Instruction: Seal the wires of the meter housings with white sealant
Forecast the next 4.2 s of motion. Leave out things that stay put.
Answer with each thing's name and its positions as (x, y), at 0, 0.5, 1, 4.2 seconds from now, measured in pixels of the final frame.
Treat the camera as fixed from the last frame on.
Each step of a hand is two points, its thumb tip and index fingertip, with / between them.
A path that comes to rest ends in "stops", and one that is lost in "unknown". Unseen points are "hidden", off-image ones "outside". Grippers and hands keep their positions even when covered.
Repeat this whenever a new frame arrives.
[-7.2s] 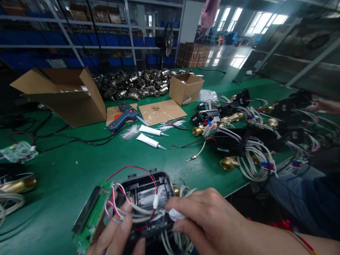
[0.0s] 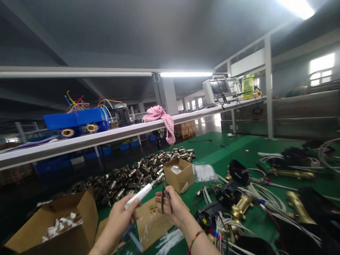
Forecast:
full white sealant tube: (139, 196) (152, 173) (151, 171) outside
dark-handled cutting pliers: (165, 197) (166, 184) (167, 183) outside
left hand: (140, 197)/(139, 200) (152, 173)/(151, 176) (150, 171)/(149, 174) outside
right hand: (165, 186)/(160, 191) (166, 172)/(162, 175) (165, 171)/(162, 175) outside

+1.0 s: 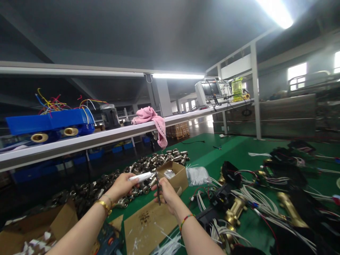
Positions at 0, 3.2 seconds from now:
full white sealant tube: (141, 177) outside
dark-handled cutting pliers: (159, 190) outside
left hand: (140, 177)/(139, 181) outside
right hand: (157, 177)/(154, 181) outside

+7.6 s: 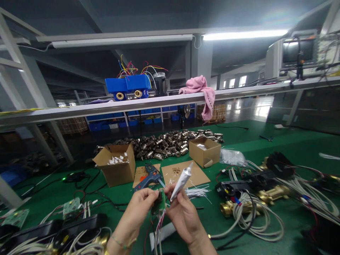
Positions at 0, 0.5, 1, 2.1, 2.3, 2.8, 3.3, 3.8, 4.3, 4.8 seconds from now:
green circuit board with display: (160, 202) (169, 202) (170, 203) (174, 210) (176, 210) (169, 213) outside outside stops
full white sealant tube: (181, 182) (193, 179) (190, 179) (194, 187) (195, 187) (185, 184) (163, 205) outside outside outside
left hand: (163, 189)/(154, 203) (144, 184)/(141, 189) (151, 219)/(146, 229) (177, 181)/(174, 185) (180, 181)/(179, 184) outside outside outside outside outside
right hand: (178, 191)/(174, 186) (189, 186)/(186, 182) (188, 185)/(183, 182) (193, 194)/(188, 192) (193, 194)/(188, 191) (183, 192)/(179, 190) (166, 214)/(161, 214) outside outside outside

